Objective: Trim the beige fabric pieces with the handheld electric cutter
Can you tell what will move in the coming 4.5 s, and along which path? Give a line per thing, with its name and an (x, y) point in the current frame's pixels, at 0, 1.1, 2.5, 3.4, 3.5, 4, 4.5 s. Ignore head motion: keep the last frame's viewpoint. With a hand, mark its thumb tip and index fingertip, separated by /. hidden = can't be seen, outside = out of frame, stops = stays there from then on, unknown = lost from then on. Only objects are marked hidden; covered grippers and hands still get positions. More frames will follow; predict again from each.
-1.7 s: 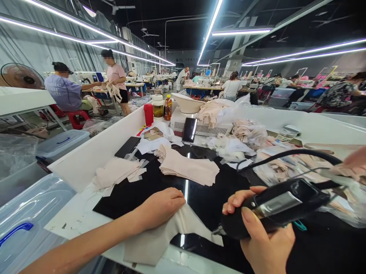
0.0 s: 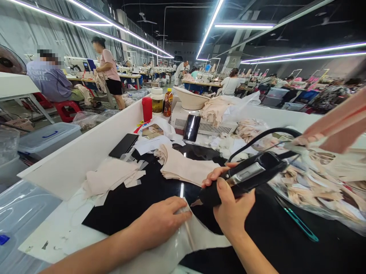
black handheld electric cutter: (243, 179) (245, 185) (313, 227) (311, 226) (302, 222) (311, 235) (309, 237)
beige fabric piece: (174, 245) (173, 243) (164, 222) (162, 223) stops
left hand: (181, 216)/(190, 215) (181, 217)/(191, 215) (195, 233)/(202, 229) (197, 248)/(205, 235) (198, 248)/(205, 234) (197, 250)/(206, 233) (194, 245)/(201, 231)
right hand: (214, 173)/(227, 166) (216, 181)/(229, 173) (262, 215)/(280, 205) (258, 212)/(279, 202) (253, 210)/(272, 201) (264, 226)/(275, 210) (263, 226)/(274, 210)

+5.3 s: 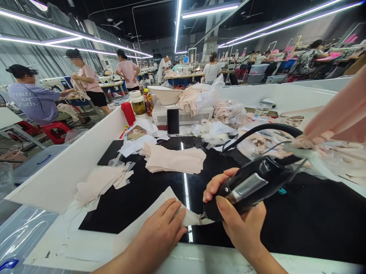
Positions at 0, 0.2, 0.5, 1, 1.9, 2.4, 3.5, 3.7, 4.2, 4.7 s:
black handheld electric cutter: (247, 188) (248, 188) (243, 180) (205, 166) (215, 173) (247, 176) (227, 174) (225, 173) (217, 170) (216, 169)
left hand: (187, 227)/(186, 210) (187, 227)/(186, 210) (186, 227)/(186, 212) (189, 227)/(188, 211) (185, 227)/(186, 211) (185, 226)/(186, 210) (196, 226)/(196, 215) (196, 226)/(196, 215) (189, 224)/(195, 212) (187, 224)/(194, 212)
right hand: (213, 192)/(226, 176) (214, 192)/(227, 177) (213, 184)/(223, 171) (190, 171)/(202, 160) (192, 176)/(205, 164) (213, 178)/(227, 166) (205, 179)/(217, 166) (204, 178)/(216, 167) (196, 174)/(209, 164) (191, 175)/(205, 164)

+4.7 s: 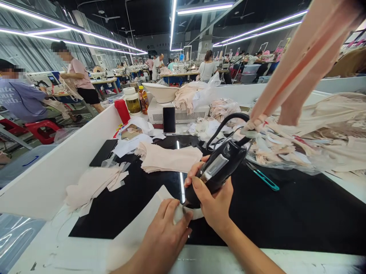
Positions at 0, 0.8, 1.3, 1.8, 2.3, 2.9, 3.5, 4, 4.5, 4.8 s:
black handheld electric cutter: (216, 170) (230, 161) (251, 151) stops
beige fabric piece: (146, 221) (145, 218) (166, 199) (173, 177) (172, 159) (170, 161) stops
beige fabric piece: (93, 185) (93, 185) (93, 185) (93, 185) (93, 185) (93, 185) (101, 184) (98, 206) (121, 270) outside
left hand: (184, 224)/(191, 212) (177, 217)/(187, 203) (186, 196)/(184, 198) (169, 153)/(172, 147) (154, 141)/(152, 140) (135, 154)/(138, 153) (99, 174)/(104, 177) (111, 187)/(121, 185) (131, 220)/(150, 230) (122, 241)/(151, 253)
right hand: (189, 175)/(203, 163) (202, 170)/(215, 161) unknown

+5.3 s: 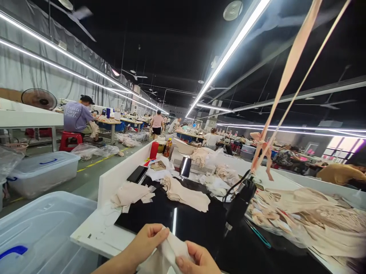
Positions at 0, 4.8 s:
beige fabric piece: (167, 256) (203, 250)
left hand: (173, 228)/(163, 246) (190, 240)/(193, 234)

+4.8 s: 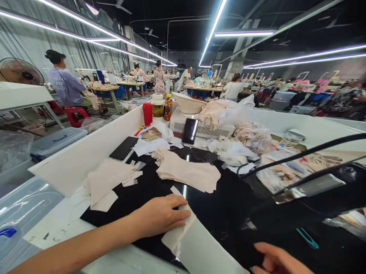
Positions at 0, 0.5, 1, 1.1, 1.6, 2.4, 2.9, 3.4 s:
black handheld electric cutter: (312, 196) (294, 186) (252, 180) (248, 180) (248, 182) (261, 179) (287, 188) (287, 188)
beige fabric piece: (197, 245) (196, 241) (196, 242) (196, 242) (194, 243) (196, 243) (195, 240) (187, 238)
left hand: (184, 223)/(189, 216) (188, 226)/(191, 218) (187, 228)/(193, 218) (186, 228)/(192, 217) (187, 227)/(192, 217) (176, 199)/(184, 199) (175, 191)/(174, 193) (188, 195)/(177, 192)

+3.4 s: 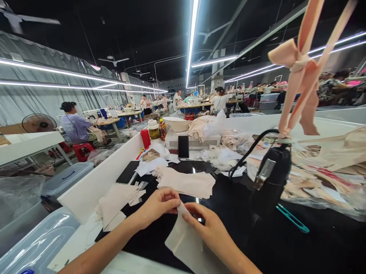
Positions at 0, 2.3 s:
beige fabric piece: (192, 245) (168, 230)
left hand: (185, 202)/(178, 203) (161, 189)/(160, 200)
right hand: (184, 213)/(181, 210) (176, 222)/(181, 231)

